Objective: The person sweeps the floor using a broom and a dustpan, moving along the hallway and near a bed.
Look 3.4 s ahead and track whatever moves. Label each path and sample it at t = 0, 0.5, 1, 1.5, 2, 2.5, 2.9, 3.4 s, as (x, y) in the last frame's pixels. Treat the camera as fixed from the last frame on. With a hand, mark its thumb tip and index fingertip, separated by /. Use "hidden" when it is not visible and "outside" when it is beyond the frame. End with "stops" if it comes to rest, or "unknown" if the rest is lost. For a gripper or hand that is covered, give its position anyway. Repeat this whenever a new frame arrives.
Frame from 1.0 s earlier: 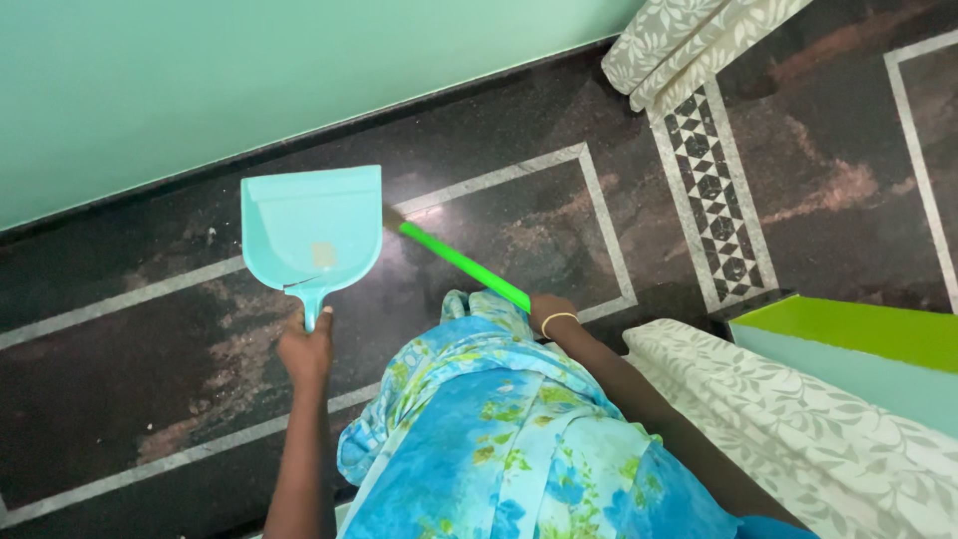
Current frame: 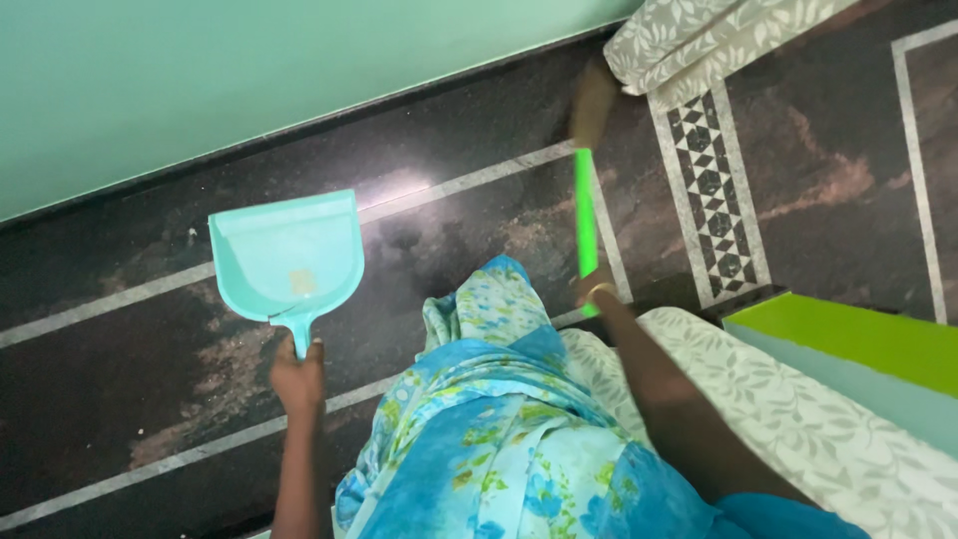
light blue plastic dustpan: (289, 262) (336, 220) (343, 235) (342, 239) (342, 233) (321, 281) (301, 329) (269, 439)
broom with green handle: (584, 177) (449, 232) (652, 116) (441, 199) (615, 138) (501, 133) (349, 216) (422, 269)
left hand: (316, 343)/(305, 338) (358, 304)/(347, 296) (371, 312)/(359, 308) (377, 315)/(361, 309) (375, 308)/(362, 303) (364, 346)/(347, 342) (363, 386)/(350, 385) (337, 459)/(326, 458)
right hand: (564, 297)/(574, 286) (570, 323)/(573, 313) (639, 208)/(644, 217) (515, 293)/(515, 292) (653, 274)/(653, 274) (545, 237)/(548, 234) (489, 286)/(488, 281) (518, 331)/(522, 324)

